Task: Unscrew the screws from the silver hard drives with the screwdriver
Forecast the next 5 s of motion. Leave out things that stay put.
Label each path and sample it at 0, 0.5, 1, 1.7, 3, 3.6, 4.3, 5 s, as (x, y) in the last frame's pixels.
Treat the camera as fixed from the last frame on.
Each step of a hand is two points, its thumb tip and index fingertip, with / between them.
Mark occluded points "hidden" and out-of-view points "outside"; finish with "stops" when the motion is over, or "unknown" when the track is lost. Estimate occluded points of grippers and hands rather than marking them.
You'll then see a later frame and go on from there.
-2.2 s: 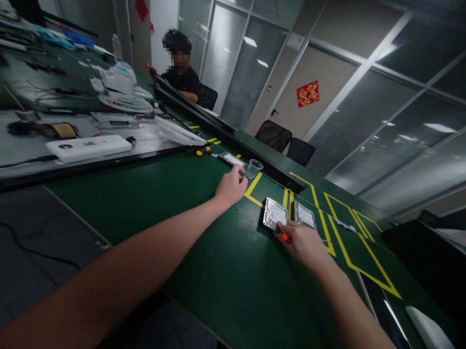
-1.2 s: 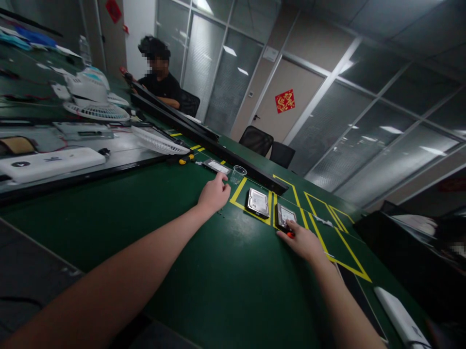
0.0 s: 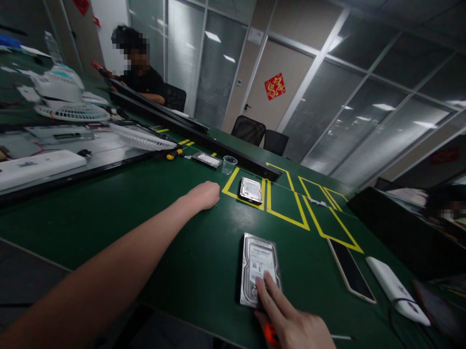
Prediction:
orange and black screwdriver: (272, 334) (291, 239) (288, 241) (289, 242) (283, 207) (274, 209) (275, 209) (269, 209)
left hand: (218, 200)/(217, 203) (245, 230)/(247, 233) (245, 233)/(247, 237) (243, 232)/(247, 237) (245, 246)/(246, 236) stops
right hand: (267, 317)/(254, 281) (276, 230)/(275, 221) (276, 231)/(275, 228) (276, 232)/(275, 229) (297, 189)/(281, 206) (291, 192)/(273, 209) (298, 192)/(274, 208) (279, 195)/(271, 204)

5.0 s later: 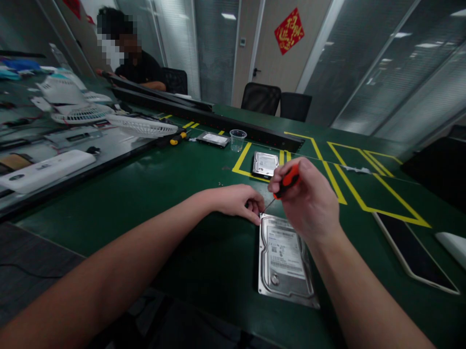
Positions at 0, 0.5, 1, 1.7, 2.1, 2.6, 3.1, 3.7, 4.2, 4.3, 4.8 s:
right hand: (299, 159)/(289, 174) (298, 158)/(287, 169) (288, 164)/(291, 170) (296, 160)/(292, 166) (295, 163)/(295, 173) (296, 163)/(289, 172) (299, 162)/(286, 176) (291, 167)/(291, 173) (297, 164)/(291, 174) (290, 167)/(298, 173) (292, 167)/(296, 174)

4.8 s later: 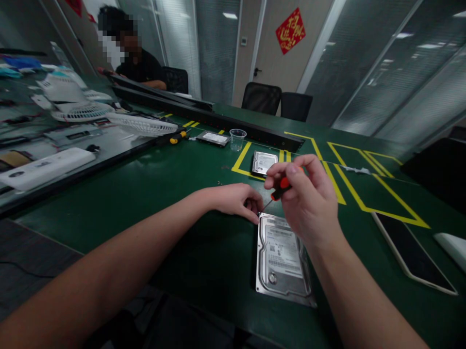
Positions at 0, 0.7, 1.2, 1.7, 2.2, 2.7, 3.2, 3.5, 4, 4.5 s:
right hand: (290, 165)/(294, 172) (293, 162)/(295, 166) (291, 164)/(292, 169) (285, 166)/(295, 169) (284, 169)/(294, 172) (301, 158)/(284, 177) (308, 157)/(284, 172) (288, 165)/(293, 173) (290, 168)/(297, 175) (281, 171)/(293, 177)

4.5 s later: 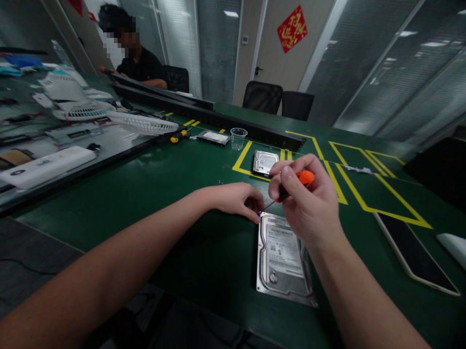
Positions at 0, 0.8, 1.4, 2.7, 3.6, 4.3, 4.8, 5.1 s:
silver hard drive: (283, 256) (283, 256) (283, 256) (279, 253) (280, 235) stops
orange and black screwdriver: (293, 186) (290, 182) (285, 180) (307, 313) (289, 210) (294, 210) (314, 211) (312, 211)
left hand: (261, 226)/(263, 216) (261, 225)/(261, 215) (260, 224)/(263, 215) (227, 186)/(226, 186) (280, 187)/(272, 193) (283, 191)/(278, 196) (259, 178)/(256, 182) (258, 178)/(254, 182)
right hand: (283, 170)/(295, 176) (312, 160)/(288, 174) (296, 164)/(285, 174) (291, 298)/(277, 266) (278, 200)/(277, 191) (288, 201)/(280, 197) (303, 209)/(296, 211) (305, 210)/(294, 210)

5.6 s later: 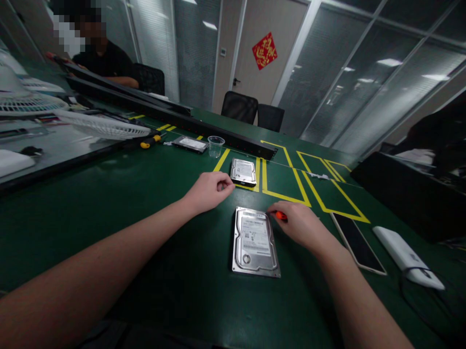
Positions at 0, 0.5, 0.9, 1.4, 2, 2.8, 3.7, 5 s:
orange and black screwdriver: (282, 216) (282, 216) (291, 208) (306, 192) (302, 192) (296, 183) (298, 186) (299, 186)
left hand: (234, 187)/(231, 191) (234, 187)/(231, 191) (238, 193)/(234, 195) (243, 219)/(238, 209) stops
right hand: (277, 216)/(268, 216) (277, 216)/(268, 217) (277, 208)/(277, 209) (323, 178)/(307, 186) (318, 178)/(305, 187) (310, 167)/(291, 176) (308, 168)/(298, 176) (312, 171)/(299, 178)

